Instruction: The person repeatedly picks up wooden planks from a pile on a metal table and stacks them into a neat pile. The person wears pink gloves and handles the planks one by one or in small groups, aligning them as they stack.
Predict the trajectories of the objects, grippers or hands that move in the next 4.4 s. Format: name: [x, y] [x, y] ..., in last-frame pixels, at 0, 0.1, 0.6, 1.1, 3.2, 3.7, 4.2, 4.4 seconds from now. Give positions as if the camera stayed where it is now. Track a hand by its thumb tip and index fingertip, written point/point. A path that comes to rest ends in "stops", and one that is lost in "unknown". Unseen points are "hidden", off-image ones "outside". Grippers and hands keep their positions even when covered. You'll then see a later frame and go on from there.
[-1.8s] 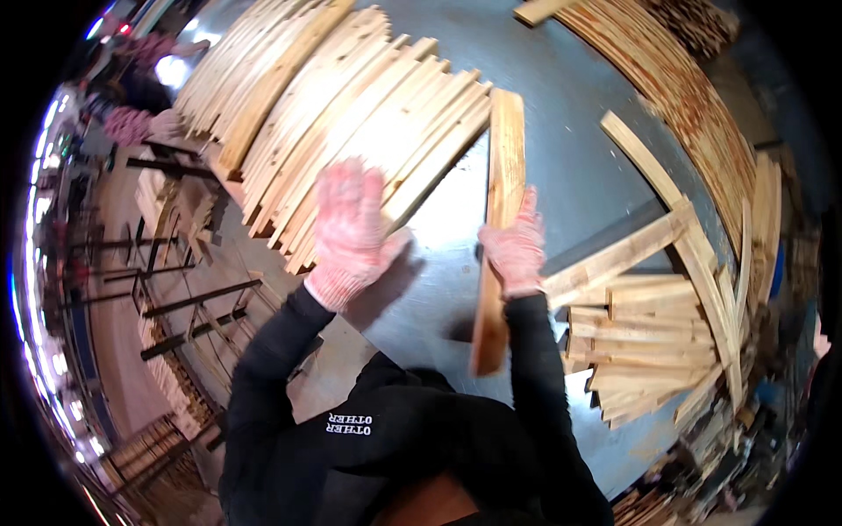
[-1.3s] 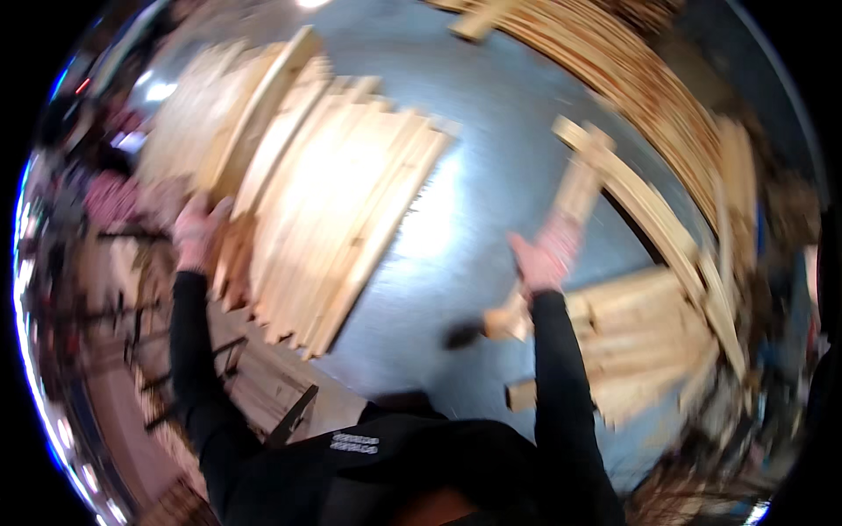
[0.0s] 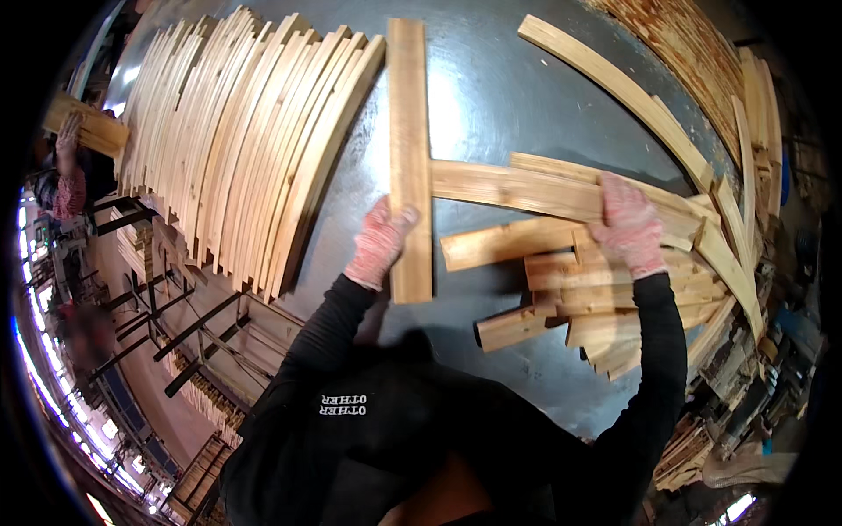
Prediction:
wooden plank with darker face: [410, 164] [393, 169] [442, 198] [456, 197] [389, 145] [375, 160] [385, 180] [393, 173]
light wooden plank: [553, 193] [527, 187] [420, 172] [433, 183] [396, 150] [387, 157] [404, 176] [409, 174]
light wooden plank: [592, 172] [592, 172] [622, 193] [432, 164] [416, 155] [404, 160] [421, 179] [427, 177]
long wooden plank: [625, 89] [625, 89] [625, 89] [625, 89] [647, 172] [532, 181] [727, 196] [727, 196]
left hand: [412, 211]/[410, 200] [390, 214]/[391, 202] [433, 246]/[432, 230] [429, 239]/[424, 223] [371, 264]/[335, 215] [383, 257]/[340, 211] [405, 268]/[357, 218] [399, 263]/[362, 215]
right hand: [591, 223]/[603, 167] [562, 238]/[580, 181] [543, 191]/[576, 138] [411, 170]/[451, 138] [609, 156]/[622, 138] [530, 148]/[525, 152] [583, 177]/[639, 181] [629, 226]/[660, 236]

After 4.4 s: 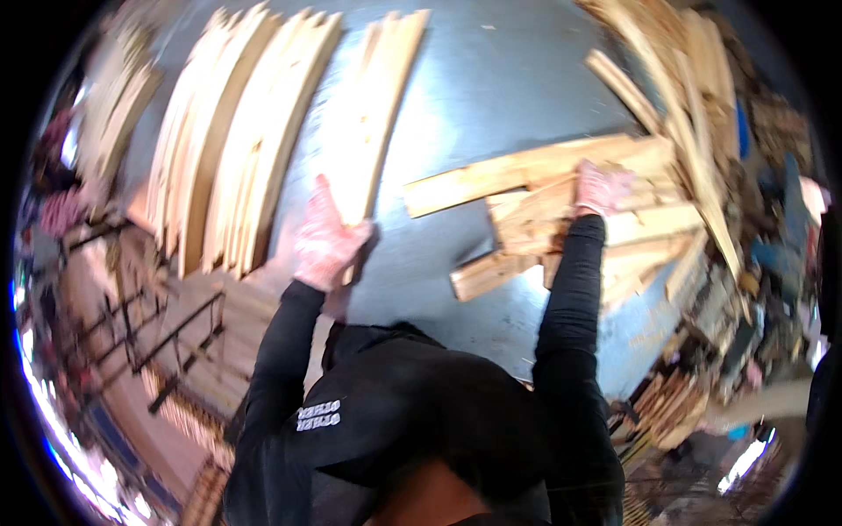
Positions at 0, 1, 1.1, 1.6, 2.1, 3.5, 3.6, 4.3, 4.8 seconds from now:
wooden plank with darker face: [347, 125] [336, 130] [338, 129] [328, 148] stops
light wooden plank: [363, 131] [356, 130] [358, 129] [349, 147] stops
light wooden plank: [380, 131] [372, 129] [373, 126] [368, 146] stops
knotty wooden plank: [585, 197] [391, 128] [392, 126] [454, 123] [347, 126] [390, 150] stops
light wooden plank: hidden hidden hidden [609, 54] [610, 103] [496, 246] [467, 276] [233, 127] [231, 125]
reddish wooden plank: hidden hidden hidden hidden hidden hidden hidden [692, 94] [492, 18]
left hand: [361, 221]/[321, 177] [378, 231]/[314, 184] [379, 234]/[315, 183] [384, 225]/[320, 176] [329, 188]/[335, 183] [411, 315]/[428, 270] [401, 348]/[422, 308] [201, 248]/[188, 233] [358, 255]/[300, 196]
right hand: [584, 164]/[617, 172] [384, 141]/[413, 126] [373, 138]/[409, 119] [455, 126]/[448, 107] [612, 121]/[643, 89] [444, 289]/[424, 221] [476, 244]/[469, 155] [664, 116]/[669, 100] [391, 138]/[423, 128]

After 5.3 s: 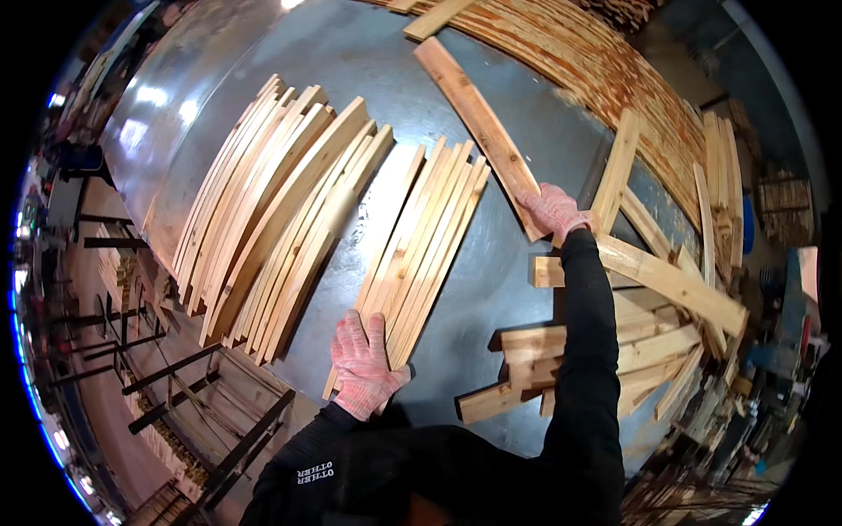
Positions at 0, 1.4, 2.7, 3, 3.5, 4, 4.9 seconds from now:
reddish wooden plank: [484, 134] [443, 289] [443, 289] [443, 289] [443, 289] [443, 289] hidden
light wooden plank: [664, 279] [550, 300] [483, 303] [467, 288] [462, 304] [462, 304] hidden
reddish wooden plank: [619, 405] [619, 405] [580, 341] [592, 358] [430, 218] [284, 202] [269, 202]
pale wooden plank: [614, 171] [614, 171] [614, 171] [614, 171] [614, 171] [551, 248] [472, 280]
left hand: [402, 370]/[374, 319] [532, 318]/[543, 317] [482, 354]/[449, 316] [446, 348]/[450, 314] [350, 295]/[329, 272] [259, 274]/[234, 232] [476, 180]/[473, 139]
right hand: [521, 196]/[535, 200] [675, 299]/[699, 271] [535, 332]/[565, 303] [583, 344]/[586, 329] [589, 215]/[634, 198] [542, 309]/[535, 290] [475, 242]/[495, 233]

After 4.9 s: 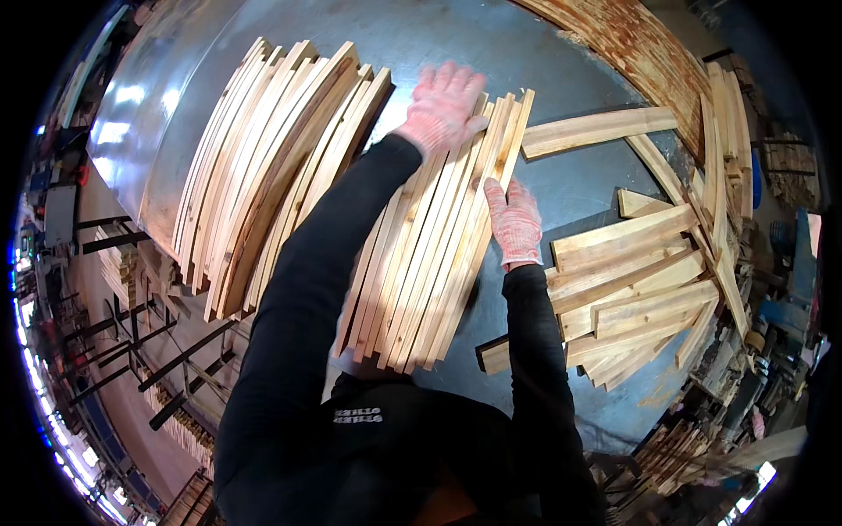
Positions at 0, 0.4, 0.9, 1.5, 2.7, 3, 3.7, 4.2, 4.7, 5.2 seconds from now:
wide pale wooden plank: [599, 128] [599, 128] [630, 134] [487, 162] hidden hidden hidden hidden hidden hidden
pale wooden plank: [445, 230] [446, 213] [401, 65] [253, 173] [253, 173] [253, 173] hidden hidden hidden hidden
bundle of edge-stacked planks: hidden hidden hidden [413, 251] [405, 180] [373, 187] [416, 146] [419, 211] [372, 212] [336, 213]
light wooden plank: hidden hidden hidden hidden hidden hidden [312, 259] [325, 149] [297, 173] [288, 179]
wide wooden plank: hidden hidden hidden hidden hidden hidden hidden hidden [209, 206] [218, 184]
left hand: [485, 119]/[480, 79] [492, 132]/[483, 106] [128, 106]/[141, 107] [366, 244]/[315, 209] [382, 178]/[346, 144] [347, 180]/[321, 155] [322, 39]/[322, 38] [341, 224]/[315, 193] [292, 246]/[268, 227] [234, 222]/[202, 205]
right hand: [487, 184]/[506, 175] [539, 165]/[563, 167] [601, 157]/[609, 141] [440, 198]/[477, 165] [435, 163]/[451, 137] [394, 219]/[427, 173] [468, 134]/[509, 58] [452, 245]/[476, 207] [394, 258]/[433, 221] [354, 262]/[391, 218]

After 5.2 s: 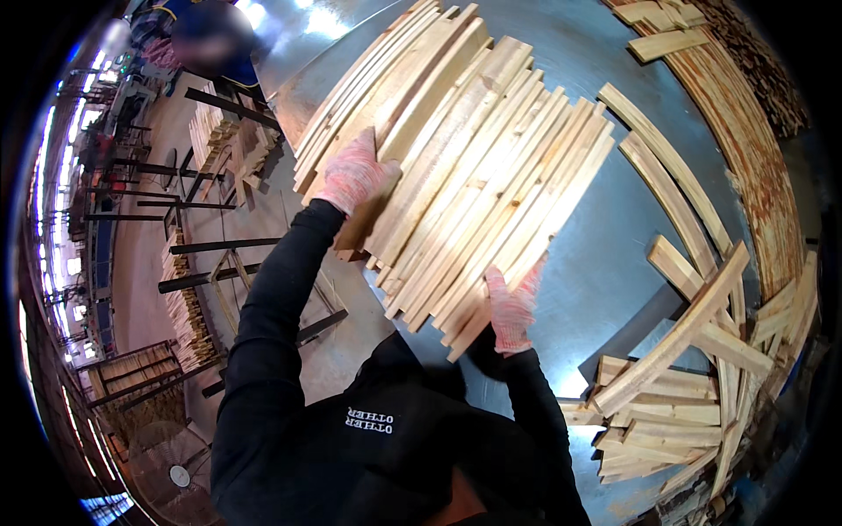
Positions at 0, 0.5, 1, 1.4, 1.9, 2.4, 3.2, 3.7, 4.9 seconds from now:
bundle of edge-stacked planks: [497, 217] [470, 188] [436, 169] [434, 180] [461, 178] [440, 171] [407, 144] [407, 144] hidden
wide wooden plank: [401, 118] [374, 103] [347, 79] [341, 81] [334, 83] [339, 74] [339, 74] hidden hidden
wide pale wooden plank: hidden hidden hidden hidden hidden hidden [427, 165] [611, 214] [612, 454]
tan wooden plank: hidden hidden hidden hidden hidden hidden hidden [583, 186] [532, 115]
left hand: [396, 164]/[367, 126] [362, 130]/[345, 116] [363, 103]/[347, 49] [356, 118]/[357, 62] [353, 94]/[350, 49] [329, 228]/[330, 245] [296, 161]/[287, 142] [409, 233]/[390, 183] [551, 206]/[534, 161]
right hand: [491, 270]/[540, 250] [457, 243]/[514, 228] [418, 225]/[469, 193] [421, 220]/[470, 186] [551, 80]/[578, 71] [549, 64]/[560, 48] [611, 206]/[599, 141] [570, 322]/[602, 305] [492, 429]/[516, 443]

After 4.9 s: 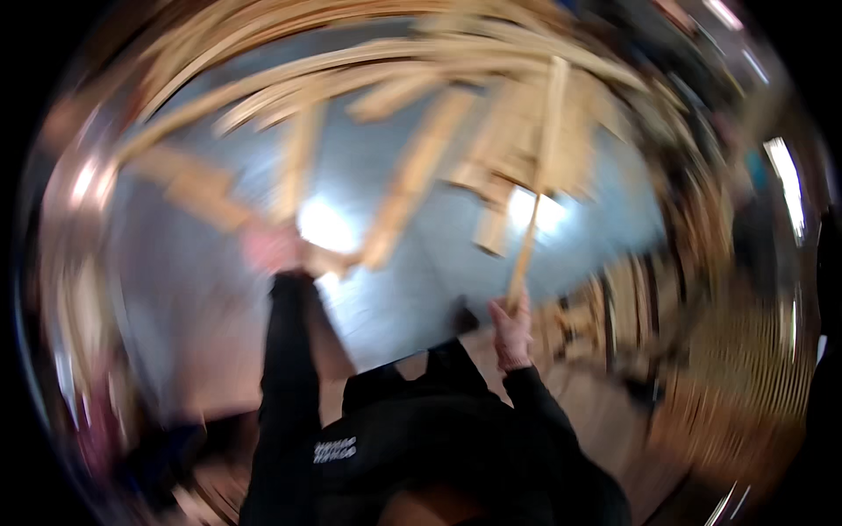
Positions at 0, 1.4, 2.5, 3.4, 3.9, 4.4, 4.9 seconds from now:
tan wooden plank: [224, 204] [353, 260] hidden hidden hidden hidden hidden
tan wooden plank: hidden hidden [268, 121] [334, 218] [281, 191] stops
tan wooden plank: hidden hidden [125, 277] [294, 208] [273, 228] stops
light wooden plank: hidden hidden [103, 186] [103, 186] [134, 184] [184, 162] [212, 238]
light wooden plank: hidden hidden [181, 153] [181, 153] [181, 153] [195, 160] [205, 210]
long pale wooden plank: hidden hidden [169, 87] [169, 87] [169, 87] [174, 90] [227, 131]
left hand: [297, 210]/[260, 214] [360, 256]/[350, 255] [138, 286]/[126, 293] [265, 240]/[270, 240] [145, 175]/[141, 158] [187, 137]/[162, 134] [219, 214]/[193, 206]
right hand: [492, 301]/[515, 280] [627, 269]/[621, 257] [321, 151]/[320, 114] [363, 278]/[349, 263] [282, 124]/[280, 107] [236, 73]/[228, 57] [316, 163]/[320, 127]

